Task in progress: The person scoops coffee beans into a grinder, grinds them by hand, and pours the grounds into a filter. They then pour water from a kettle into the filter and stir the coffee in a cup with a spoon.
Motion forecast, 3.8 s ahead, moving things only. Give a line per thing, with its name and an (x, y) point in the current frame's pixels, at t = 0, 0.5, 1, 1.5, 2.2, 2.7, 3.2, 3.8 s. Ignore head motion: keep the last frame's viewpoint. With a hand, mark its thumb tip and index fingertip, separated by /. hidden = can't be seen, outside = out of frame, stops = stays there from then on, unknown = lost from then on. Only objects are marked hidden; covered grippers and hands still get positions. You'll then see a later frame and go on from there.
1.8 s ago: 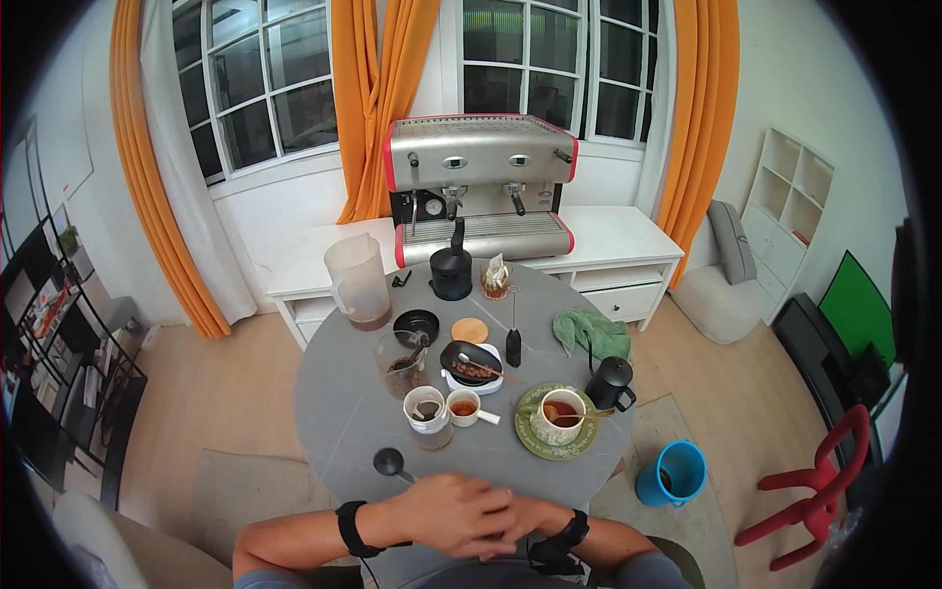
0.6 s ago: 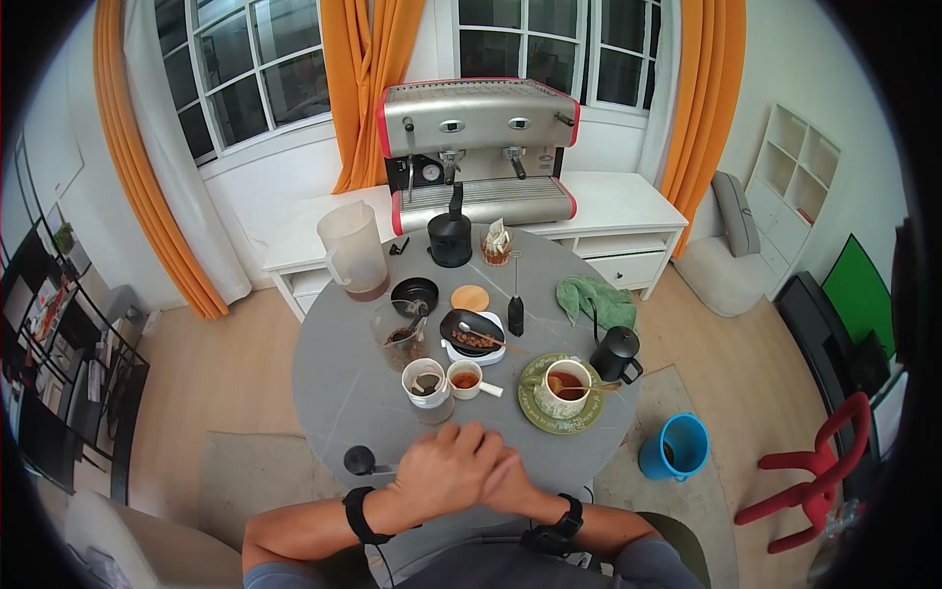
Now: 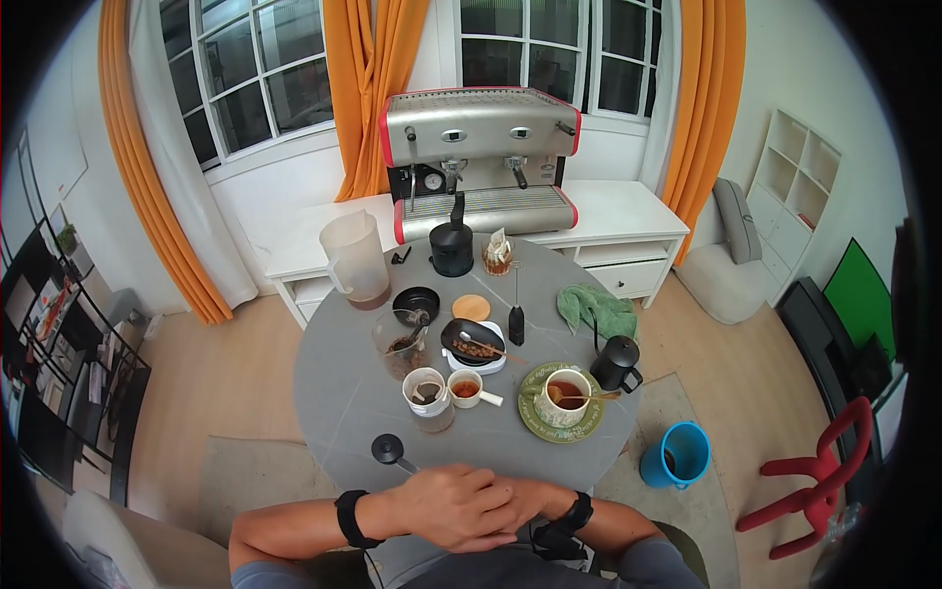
black hand coffee grinder with crank: (393, 454) (387, 442) (380, 449) (390, 451) (356, 465) (349, 475) (340, 483) (390, 457)
left hand: (506, 510)/(498, 494) (510, 508)/(493, 492) (511, 508)/(497, 495) (511, 518)/(497, 502) (504, 476)/(477, 464) (500, 477)/(476, 466) (496, 479)/(477, 463) (506, 550)/(501, 525)
right hand: (474, 533)/(455, 503) (473, 534)/(456, 509) (476, 536)/(460, 517) (480, 543)/(461, 525) (455, 508)/(453, 490) (449, 504)/(447, 476) (453, 505)/(444, 481) (465, 534)/(449, 517)

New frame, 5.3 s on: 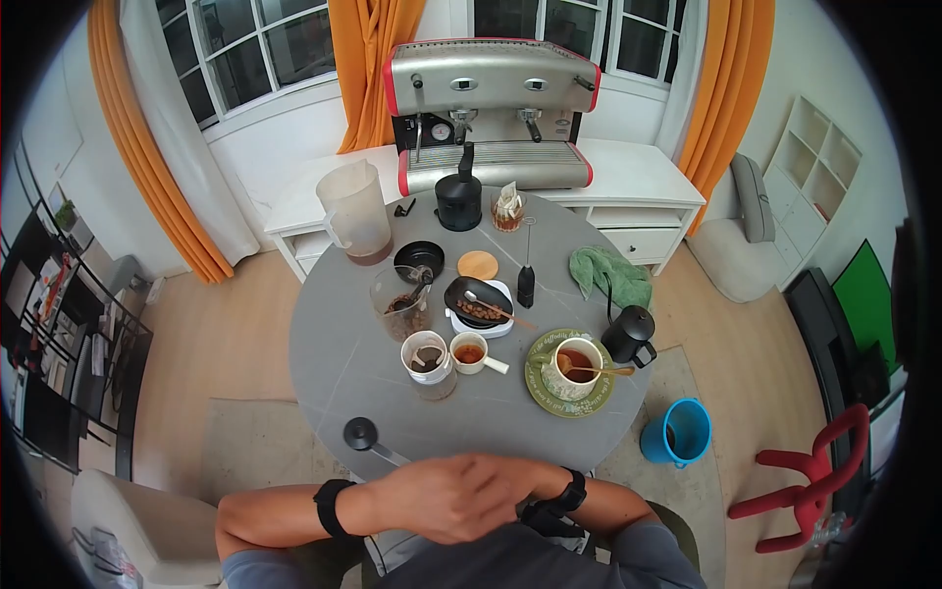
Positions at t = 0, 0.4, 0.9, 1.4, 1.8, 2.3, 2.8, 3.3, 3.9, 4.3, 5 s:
black hand coffee grinder with crank: (367, 437) (405, 439) (288, 411) (372, 404) (376, 403) (416, 418) (464, 439) (474, 414) (472, 411) (469, 411) (496, 406)
small clear grounds jar of the grinder: hidden hidden hidden (385, 422) (398, 436) (412, 452) (433, 452) (458, 451) (459, 449) (456, 449) (431, 441)
left hand: (497, 513)/(484, 502) (417, 424)/(398, 421) (402, 409)/(388, 400) (407, 467)/(383, 453) (395, 463)/(370, 454) (451, 457)/(420, 416) (476, 485)/(481, 438) (485, 463)/(471, 406) (489, 464)/(480, 408) (486, 464)/(484, 415) (449, 457)/(443, 415)
right hand: (462, 509)/(439, 472) (455, 462)/(454, 429) (449, 468)/(446, 442) (429, 460)/(428, 419) (369, 427)/(385, 375) (400, 447)/(417, 402) (447, 468)/(452, 419) (452, 449)/(463, 398) (452, 445)/(461, 396) (450, 444)/(459, 398) (470, 438)/(484, 381)

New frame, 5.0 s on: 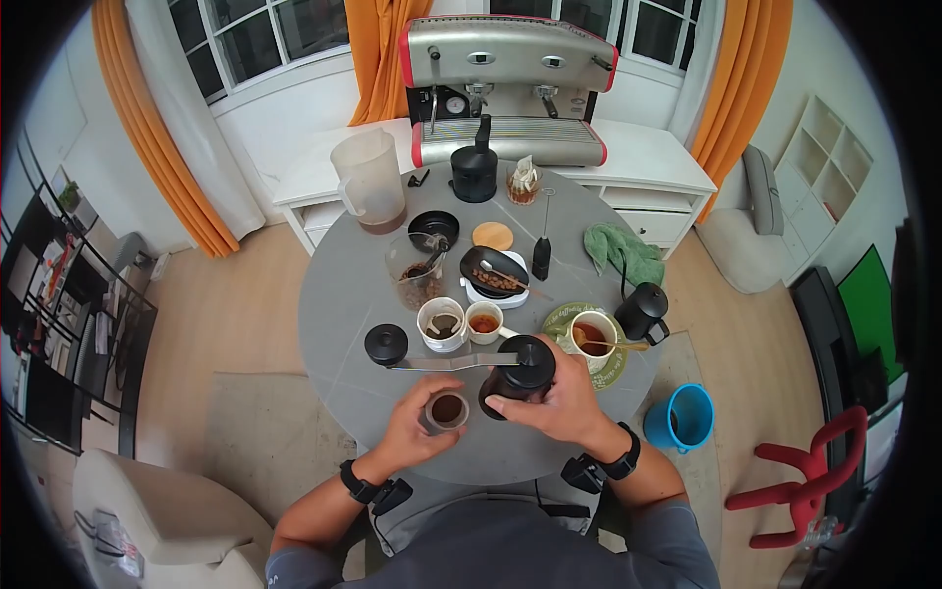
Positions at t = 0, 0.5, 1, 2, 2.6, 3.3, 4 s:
black hand coffee grinder with crank: (520, 371) (519, 383) (519, 389) (520, 387) (524, 359) (497, 388) (504, 371)
small clear grounds jar of the grinder: (446, 411) (380, 324) (411, 310) (421, 314) (449, 403) (479, 421) (486, 410)
left hand: (463, 428)/(459, 384) (402, 347)/(385, 304) (404, 333)/(418, 288) (407, 336)/(423, 291) (464, 429)/(461, 380) (485, 452)/(509, 409) (512, 422)/(505, 376)
right hand: (489, 406)/(504, 348) (490, 415)/(505, 361) (484, 428)/(500, 376) (485, 425)/(500, 374) (493, 393)/(507, 349) (486, 428)/(482, 375) (480, 407)/(499, 351)

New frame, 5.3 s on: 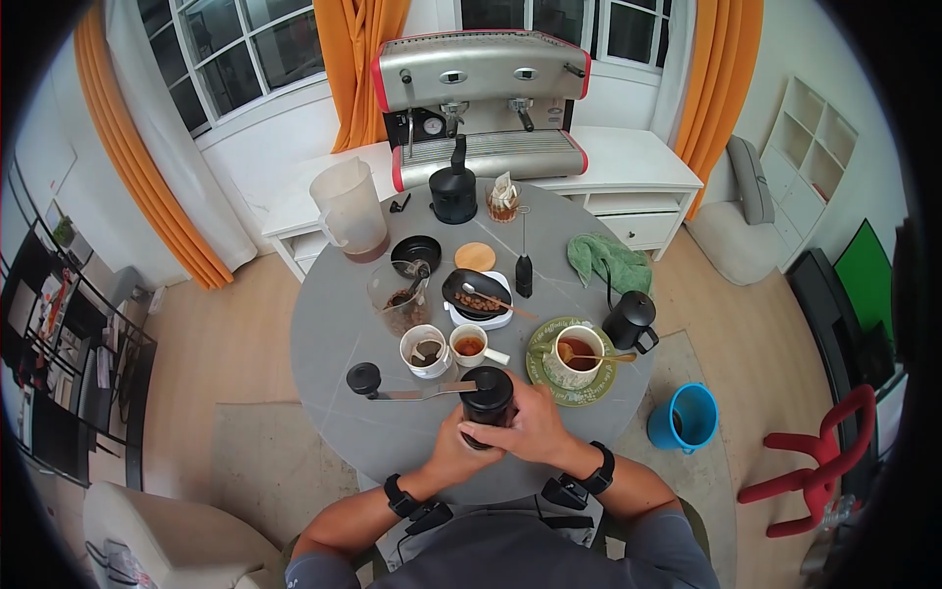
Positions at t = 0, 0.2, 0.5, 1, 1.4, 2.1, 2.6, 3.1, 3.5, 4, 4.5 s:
black hand coffee grinder with crank: (486, 396) (489, 400) (467, 426) (344, 392) (336, 378) stops
small clear grounds jar of the grinder: (475, 439) (476, 442) (428, 431) (362, 411) (357, 397) stops
glass cup with white coffee filter: (425, 353) (425, 353) (425, 353) (425, 353) (425, 353) (425, 353) (424, 355) (436, 393) (452, 406) stops
black gooseneck kettle: (630, 320) (630, 320) (630, 320) (630, 320) (630, 320) (630, 320) (629, 321) (670, 358) (695, 402) (582, 407) (566, 408)
left hand: (504, 447)/(498, 408) (505, 447)/(496, 408) (485, 459)/(479, 432) (382, 411)/(367, 389) (374, 397)/(353, 370) (435, 400)/(379, 348) (451, 366)/(420, 331) (464, 409)/(433, 367) (480, 425)/(450, 380) stops
right hand: (464, 430)/(479, 382) (468, 440)/(477, 386) (462, 458)/(462, 401) (492, 445)/(492, 414) (492, 443)/(493, 417) (663, 332)/(661, 322) (651, 327)/(645, 343) (697, 365)/(690, 385) (734, 402)/(731, 430) (622, 398)/(632, 424) (599, 400)/(618, 424)

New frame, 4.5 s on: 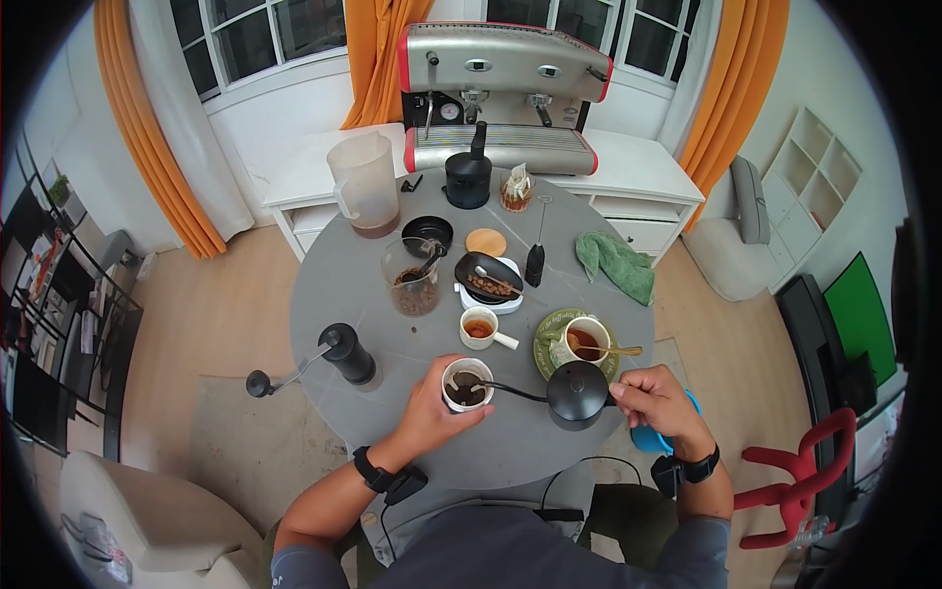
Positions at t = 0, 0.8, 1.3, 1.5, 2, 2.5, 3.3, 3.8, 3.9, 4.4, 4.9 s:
black gooseneck kettle: (577, 395) (578, 390) (559, 392) (563, 393) (687, 366) (651, 324) (641, 313) stops
black handheld milk frother: (534, 262) (534, 262) (534, 262) (534, 262) (534, 262) (534, 262) (534, 262) (534, 265) (534, 263) (547, 224) (583, 337)
right hand: (611, 388)/(627, 412) (613, 384)/(628, 408) (596, 385)/(607, 412) (602, 387)/(606, 415) (725, 370)/(718, 397) (674, 331)/(665, 351) (682, 281)/(685, 276) (532, 257)/(553, 234) (530, 262)/(550, 245) (540, 219)/(558, 223) (585, 339)/(578, 332)

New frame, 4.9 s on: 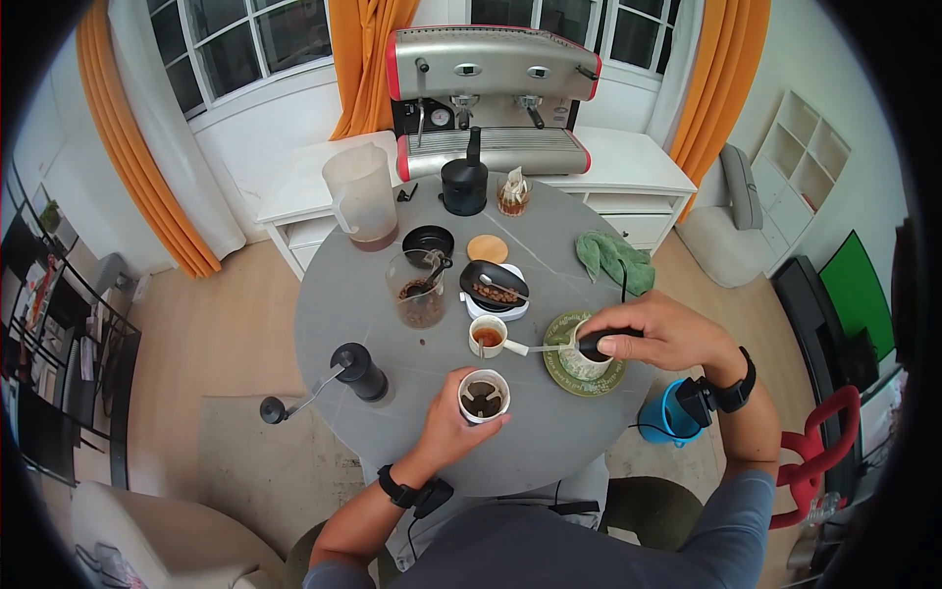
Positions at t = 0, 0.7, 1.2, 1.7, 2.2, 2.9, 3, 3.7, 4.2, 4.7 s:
black handheld milk frother: (598, 345) (533, 355) (528, 364) (535, 360) (534, 355) (533, 363) (533, 376) (534, 366) (525, 382) (533, 358)
right hand: (600, 346)/(591, 339) (544, 392)/(555, 368) (540, 394)/(555, 372) (542, 391)/(557, 369) (543, 390)/(556, 368) (546, 396)/(556, 371) (544, 396)/(554, 370) (541, 397)/(550, 370) stops

